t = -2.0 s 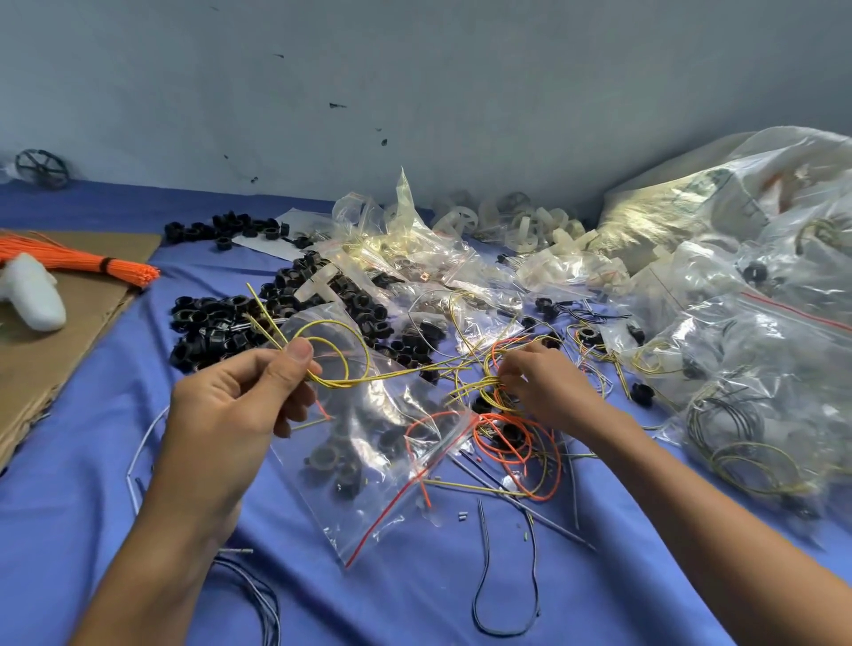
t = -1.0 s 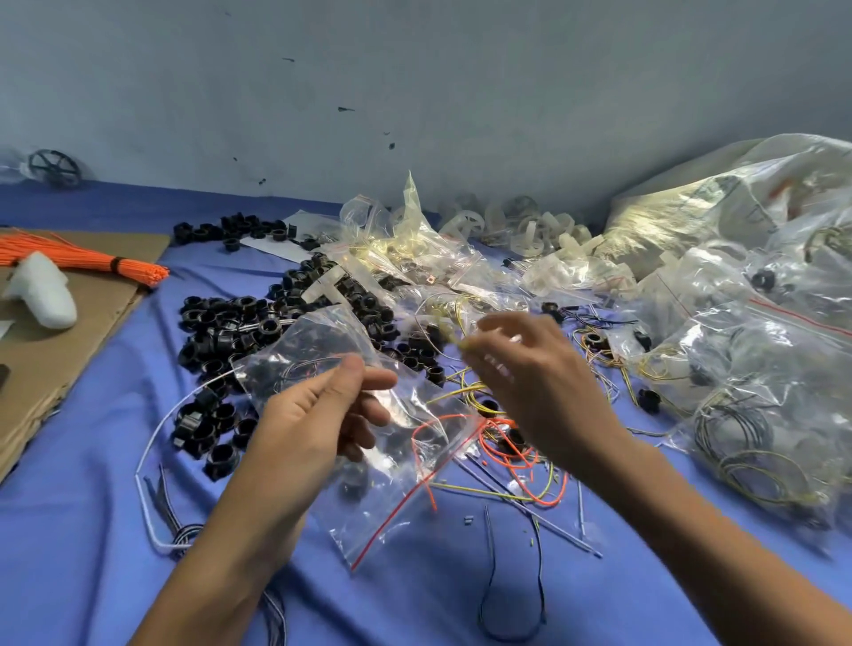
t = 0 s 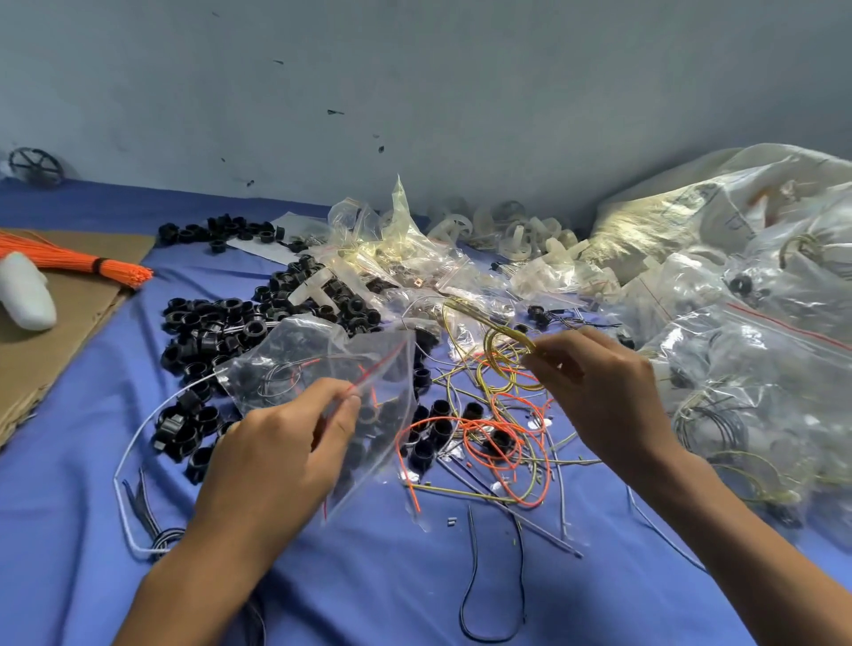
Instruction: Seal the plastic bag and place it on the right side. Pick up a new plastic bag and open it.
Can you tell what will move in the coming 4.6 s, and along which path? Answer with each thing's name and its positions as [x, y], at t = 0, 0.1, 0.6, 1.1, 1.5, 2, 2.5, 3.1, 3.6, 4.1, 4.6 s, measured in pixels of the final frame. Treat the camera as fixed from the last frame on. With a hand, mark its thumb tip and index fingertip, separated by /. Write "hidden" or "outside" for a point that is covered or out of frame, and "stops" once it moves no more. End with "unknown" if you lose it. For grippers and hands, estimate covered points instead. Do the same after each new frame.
clear zip bag with red seal: [326, 393] [321, 387] [330, 394] [313, 394] [309, 412] [331, 409] [330, 404] [333, 401] [335, 403] [324, 411] [318, 415]
coiled yellow cable: [506, 349] [525, 364] [458, 502] [343, 410] [329, 407] [308, 402] [307, 400] [308, 397] [308, 400] [304, 399] [301, 402]
coiled gray cable: hidden hidden hidden hidden hidden hidden [585, 382] [591, 303] [522, 345] [471, 445] [459, 440]
left hand: [362, 399]/[355, 400] [354, 395]/[352, 391] [400, 452]/[421, 409] [411, 457]/[434, 402] [416, 441]/[438, 390] [387, 417]/[400, 375] [381, 418]/[395, 378] [378, 417]/[395, 378] [373, 415]/[390, 374] [370, 401]/[386, 371] [420, 450]/[439, 402]
right hand: [528, 359]/[536, 354] [547, 355]/[550, 356] [461, 462]/[470, 480] [364, 422]/[370, 398] unknown

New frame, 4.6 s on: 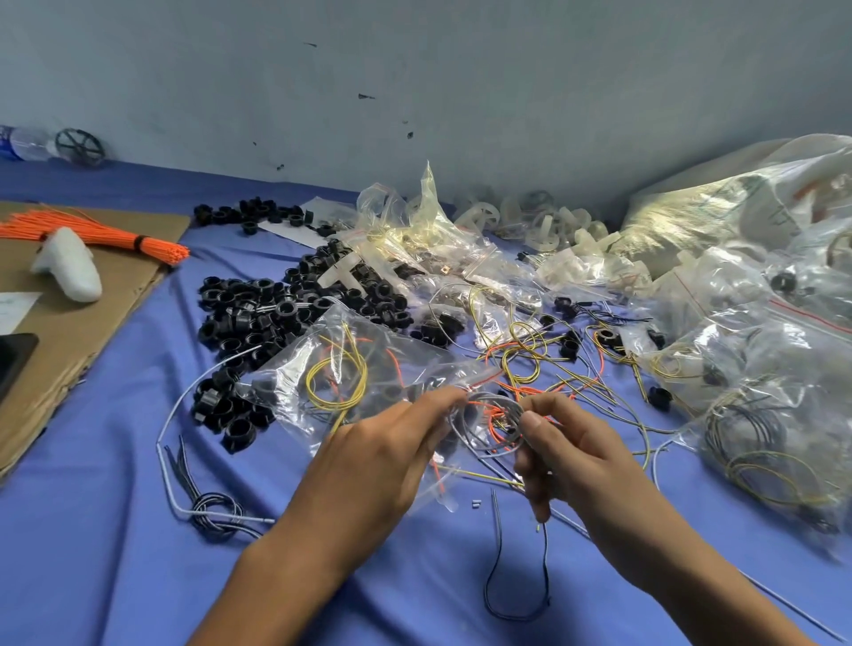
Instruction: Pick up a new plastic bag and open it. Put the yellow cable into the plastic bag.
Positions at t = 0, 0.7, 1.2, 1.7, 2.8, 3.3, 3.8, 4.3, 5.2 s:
clear zip bag with red seal: [357, 389] [360, 389] [377, 381] [364, 379] [369, 405] [385, 428] hidden hidden hidden
coiled yellow cable: [337, 378] [336, 380] [352, 379] [324, 371] hidden [351, 406] hidden hidden hidden
coiled gray cable: [489, 424] [473, 452] [434, 399] [301, 382] hidden [341, 411] hidden hidden hidden
left hand: [452, 431]/[471, 385] [442, 436]/[462, 399] [444, 413]/[463, 381] [450, 422]/[467, 393] unknown
right hand: [522, 419]/[508, 432] [519, 436]/[499, 442] [393, 421]/[368, 422] [387, 375]/[398, 348] [311, 463]/[290, 429] [431, 326]/[427, 336] unknown

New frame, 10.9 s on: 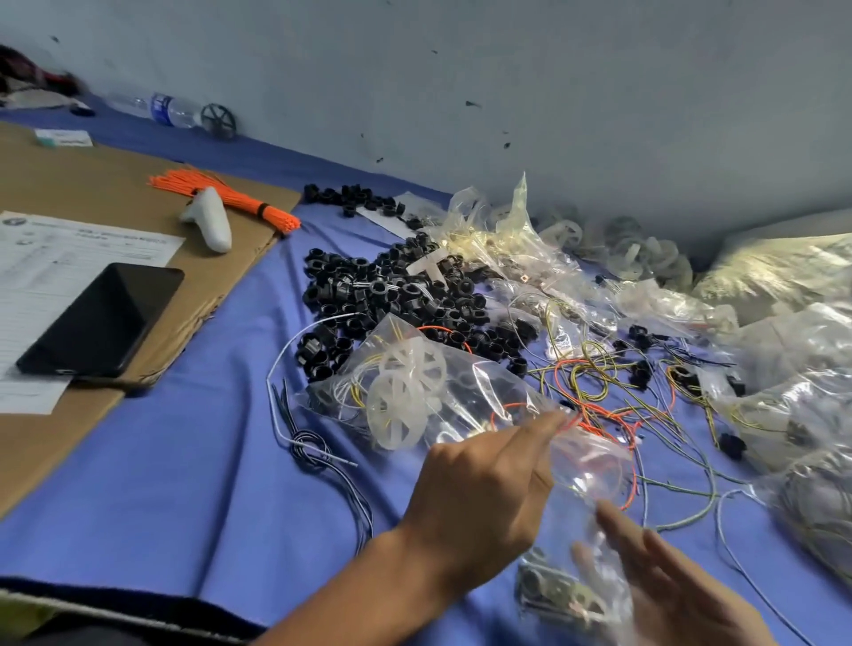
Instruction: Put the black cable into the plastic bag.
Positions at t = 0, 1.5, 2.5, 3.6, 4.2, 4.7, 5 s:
clear zip bag with red seal: hidden hidden [482, 359] [739, 601] [720, 605] [699, 588] [723, 606]
white plastic wheel part: hidden hidden [458, 389] outside [730, 634] [707, 632] outside
small bag of metal hardware: hidden hidden hidden [678, 645] [661, 626] [636, 629] outside

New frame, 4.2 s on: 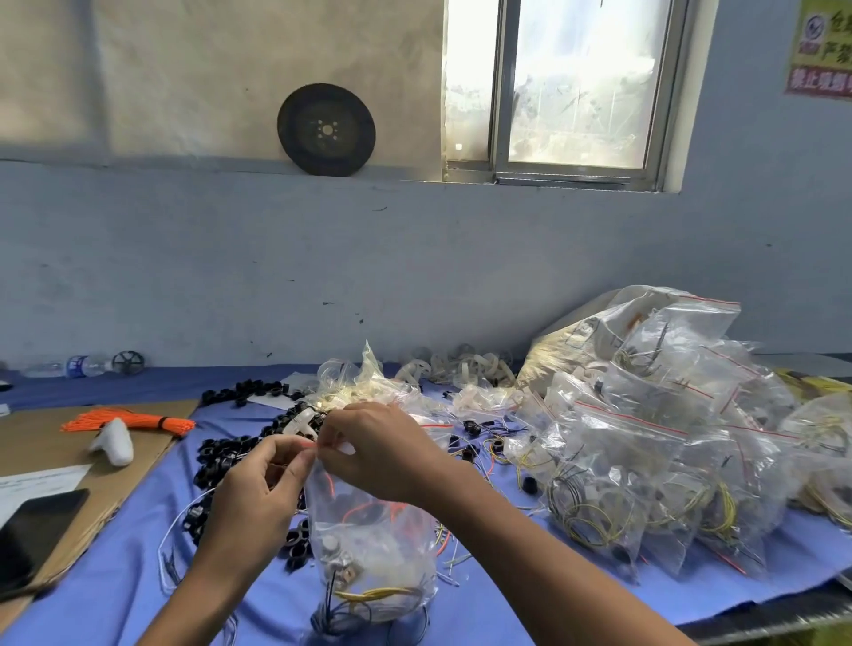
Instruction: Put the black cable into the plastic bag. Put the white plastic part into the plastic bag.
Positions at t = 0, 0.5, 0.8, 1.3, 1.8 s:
right hand: [317, 446]/[322, 441] [325, 451]/[326, 446] [321, 456]/[325, 452] [358, 457]/[360, 455] [422, 448]/[422, 448]

